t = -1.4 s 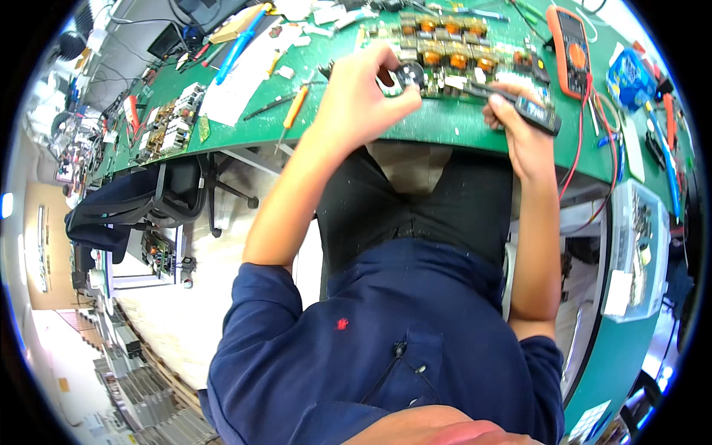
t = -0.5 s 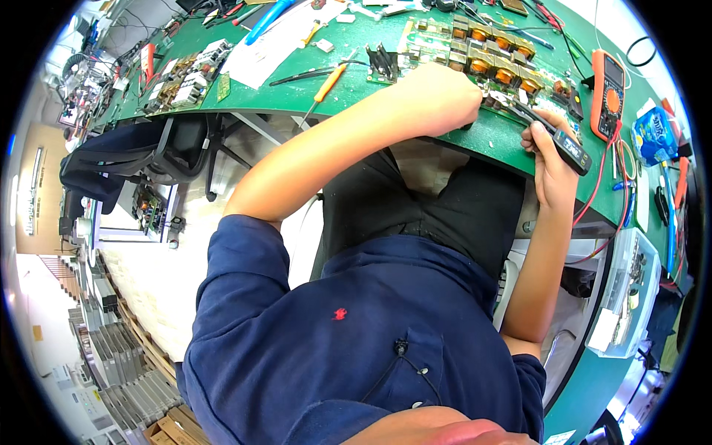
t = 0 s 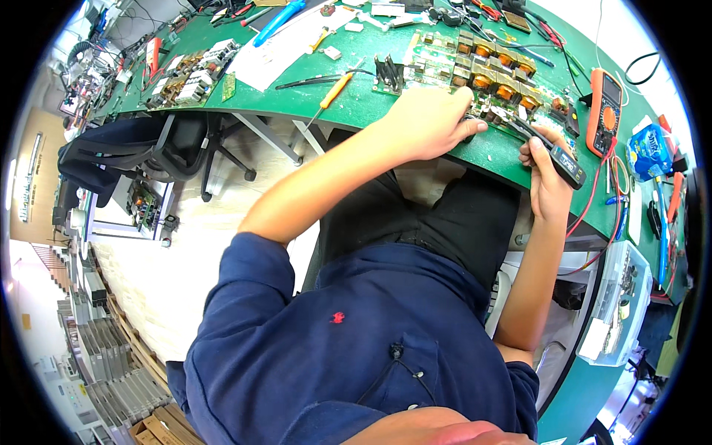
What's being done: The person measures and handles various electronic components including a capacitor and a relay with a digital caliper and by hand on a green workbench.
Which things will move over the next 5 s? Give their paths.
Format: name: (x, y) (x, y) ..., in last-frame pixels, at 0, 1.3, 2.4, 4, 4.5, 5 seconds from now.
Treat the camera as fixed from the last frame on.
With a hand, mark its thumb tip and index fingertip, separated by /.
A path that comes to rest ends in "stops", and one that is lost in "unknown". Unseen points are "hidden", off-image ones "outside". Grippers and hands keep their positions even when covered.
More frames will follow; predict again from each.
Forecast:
left hand: (477, 125)/(459, 110) (467, 145)/(457, 119) (466, 143)/(458, 117) unknown
right hand: (534, 140)/(534, 128) (515, 150)/(516, 133) stops

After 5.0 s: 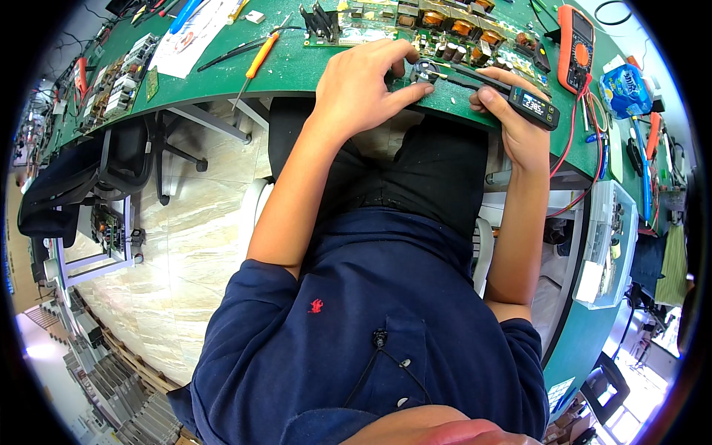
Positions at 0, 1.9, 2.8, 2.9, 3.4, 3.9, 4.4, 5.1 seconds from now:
black digital tweezer meter: (522, 102) hidden (526, 81) (521, 82) (520, 85) (529, 91) (527, 95) (525, 96)
black cylindrical capacitor: (425, 73) (425, 73) (603, 242) (617, 242) (622, 209) stops
left hand: (423, 88)/(410, 61) (423, 87)/(410, 60) (591, 248)/(614, 235) (610, 249)/(626, 237) (615, 218)/(631, 205) (336, 1)/outside outside outside

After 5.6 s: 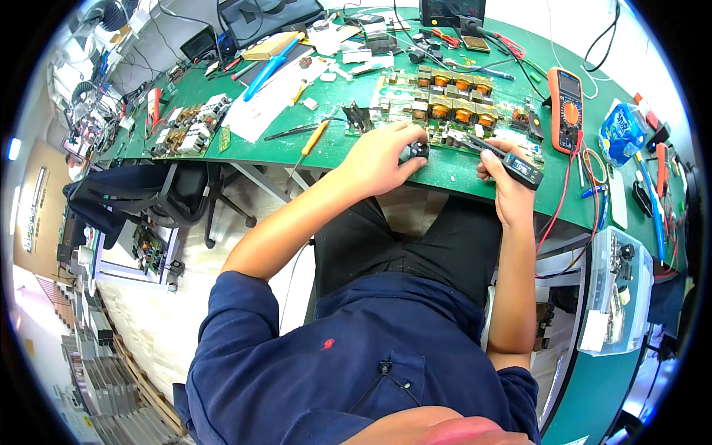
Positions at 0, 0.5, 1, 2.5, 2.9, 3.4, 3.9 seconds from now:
black cylindrical capacitor: (415, 151) (421, 161) (421, 163) (421, 167) (429, 160) stops
left hand: (421, 158)/(419, 143) (418, 145)/(405, 144) (419, 151)/(403, 150) (429, 156)/(406, 150) (424, 169)/(421, 147) (431, 168)/(423, 148) (433, 168)/(420, 151)
right hand: (485, 152)/(486, 143) (487, 152)/(488, 144) (486, 154)/(488, 142) (488, 152)/(489, 142) (482, 164)/(481, 148) (478, 165)/(476, 149) (476, 166)/(476, 150)

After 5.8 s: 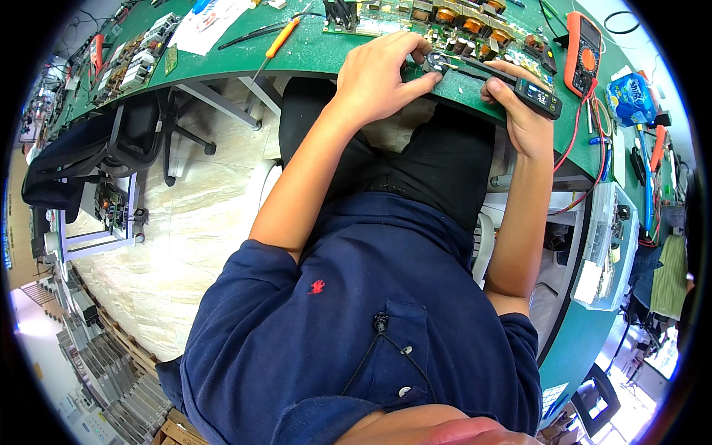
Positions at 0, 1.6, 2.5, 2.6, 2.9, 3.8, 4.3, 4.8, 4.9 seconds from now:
black digital tweezer meter: (527, 92) (527, 92) (530, 81) (530, 81) (520, 76) (523, 82) (529, 90) (537, 92) (533, 87)
black cylindrical capacitor: (435, 65) (435, 63) (596, 228) (606, 241) (630, 240) (625, 215) stops
black cylindrical capacitor: outside outside outside outside outside outside outside outside (441, 3)
left hand: (434, 76)/(421, 54) (433, 76)/(423, 53) (578, 225)/(602, 206) (589, 236)/(612, 219) (628, 240)/(630, 226) outside outside outside (453, 50)/(460, 10)
right hand: (491, 81)/(490, 64) (490, 81)/(489, 63) (499, 59)/(497, 51) (496, 57)/(494, 49) (499, 58)/(495, 51) (498, 66)/(495, 57) (501, 74)/(502, 62) (509, 72)/(508, 60) (507, 69)/(506, 57)

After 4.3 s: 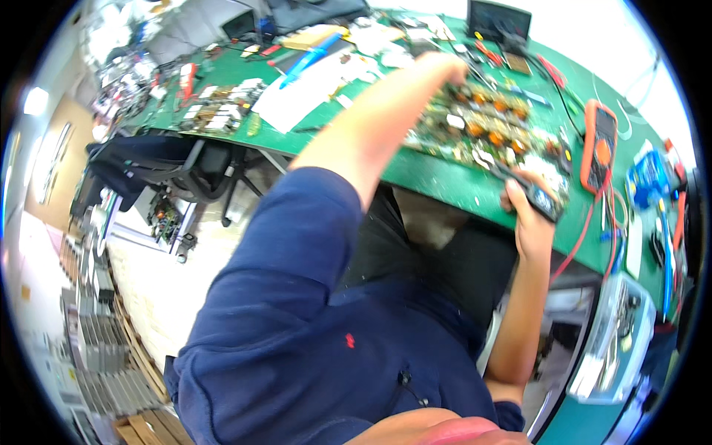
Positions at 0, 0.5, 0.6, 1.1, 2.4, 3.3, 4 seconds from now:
black cylindrical capacitor: (457, 78) (469, 93) (456, 125) (437, 170) (451, 181) stops
left hand: (454, 79)/(457, 74) (471, 114)/(472, 89) (465, 167)/(472, 130) (435, 195)/(434, 173) (449, 170)/(441, 161) (455, 191)/(448, 171) (458, 193)/(446, 170)
right hand: (509, 183)/(513, 170) (517, 180)/(518, 168) (515, 178)/(517, 165) (514, 177)/(516, 166) (514, 177)/(515, 166) (505, 192)/(506, 176) (498, 197)/(501, 180)

